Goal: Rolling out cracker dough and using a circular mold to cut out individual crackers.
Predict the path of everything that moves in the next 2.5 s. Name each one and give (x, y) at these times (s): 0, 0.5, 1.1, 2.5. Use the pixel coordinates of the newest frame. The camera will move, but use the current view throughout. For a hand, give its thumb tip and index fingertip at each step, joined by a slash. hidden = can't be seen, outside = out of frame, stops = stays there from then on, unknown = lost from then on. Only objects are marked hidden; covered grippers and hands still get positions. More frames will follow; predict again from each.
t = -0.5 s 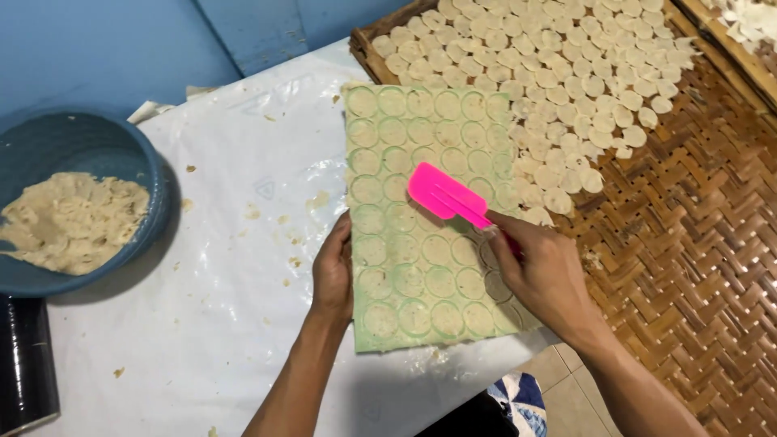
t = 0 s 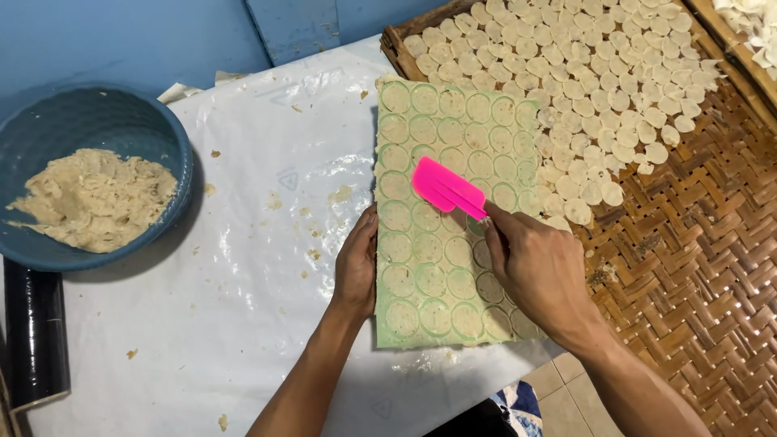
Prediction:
pink spatula: (454, 193) (446, 191) (446, 185) (492, 182)
round dough cracker: (395, 186) (395, 186) (395, 186) (457, 163)
right hand: (489, 228)/(484, 212) (488, 223)/(478, 213) (485, 220)/(468, 220) (530, 212)/(535, 239)

